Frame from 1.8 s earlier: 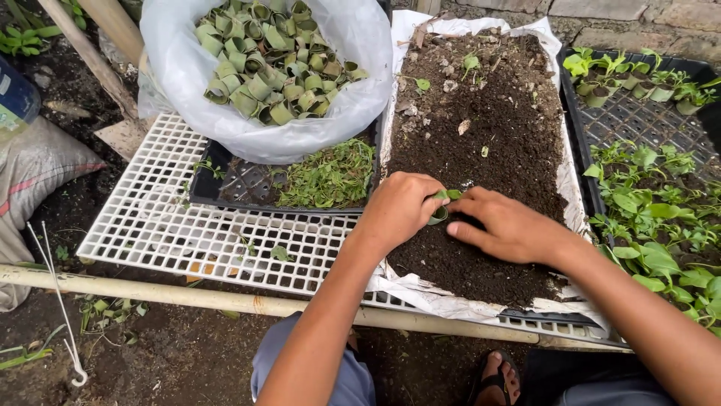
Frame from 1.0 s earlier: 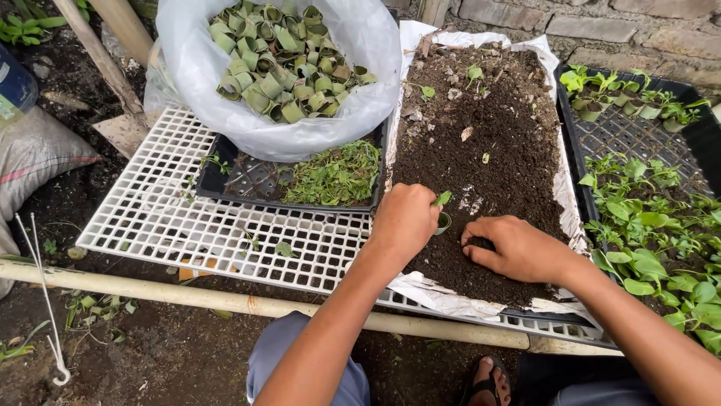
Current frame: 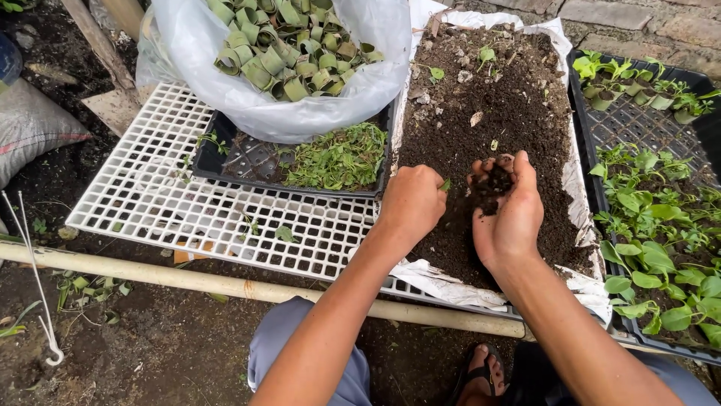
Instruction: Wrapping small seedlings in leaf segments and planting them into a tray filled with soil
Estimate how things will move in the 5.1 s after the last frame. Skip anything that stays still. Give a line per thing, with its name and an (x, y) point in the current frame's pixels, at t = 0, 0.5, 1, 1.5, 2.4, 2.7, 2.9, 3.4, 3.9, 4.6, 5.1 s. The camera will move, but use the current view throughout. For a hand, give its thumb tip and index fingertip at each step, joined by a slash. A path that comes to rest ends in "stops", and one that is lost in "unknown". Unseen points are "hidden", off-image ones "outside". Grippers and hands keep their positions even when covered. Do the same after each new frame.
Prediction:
small seedling in a rolled leaf pot: (445, 187) (448, 185) (448, 189) (423, 173) (450, 194) (449, 193) (448, 192) (450, 194) (450, 191) (444, 183) (447, 194)
left hand: (441, 193)/(436, 209) (445, 188)/(438, 204) (446, 195)/(441, 208) (415, 169)/(419, 172) (451, 188)/(447, 205) (451, 186)/(446, 203) (448, 184)/(442, 205) (445, 190)/(445, 196) (447, 190)/(443, 196) (440, 180)/(437, 182) (449, 190)/(448, 191)
right hand: (527, 153)/(503, 165) (476, 219)/(458, 208) (475, 232)/(448, 219) (461, 224)/(460, 193) (496, 188)/(485, 154) (501, 217)/(473, 178) (481, 240)/(457, 196) (480, 239)/(452, 198) (487, 235)/(459, 204) (466, 233)/(471, 204) (495, 197)/(480, 184)

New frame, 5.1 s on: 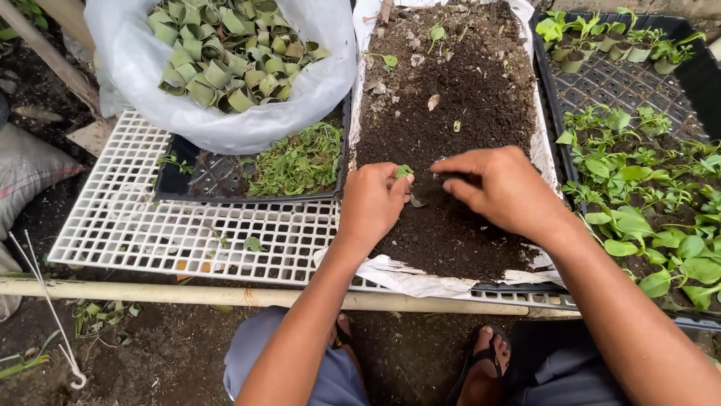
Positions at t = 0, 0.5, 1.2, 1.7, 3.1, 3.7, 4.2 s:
small seedling in a rolled leaf pot: (408, 184) (417, 178) (428, 181) (429, 182) (661, 58) hidden hidden
left hand: (409, 179)/(410, 180) (413, 175)/(418, 175) (419, 181)/(429, 182) (420, 182)/(429, 180) (444, 210)/(447, 185) (441, 217)/(447, 191) (446, 215)/(456, 189)
right hand: (449, 182)/(435, 170) (437, 179)/(436, 158) (428, 185)/(421, 169) (428, 191)/(421, 171) (680, 53)/(667, 43) (685, 142)/(670, 140) (584, 144)/(571, 143)

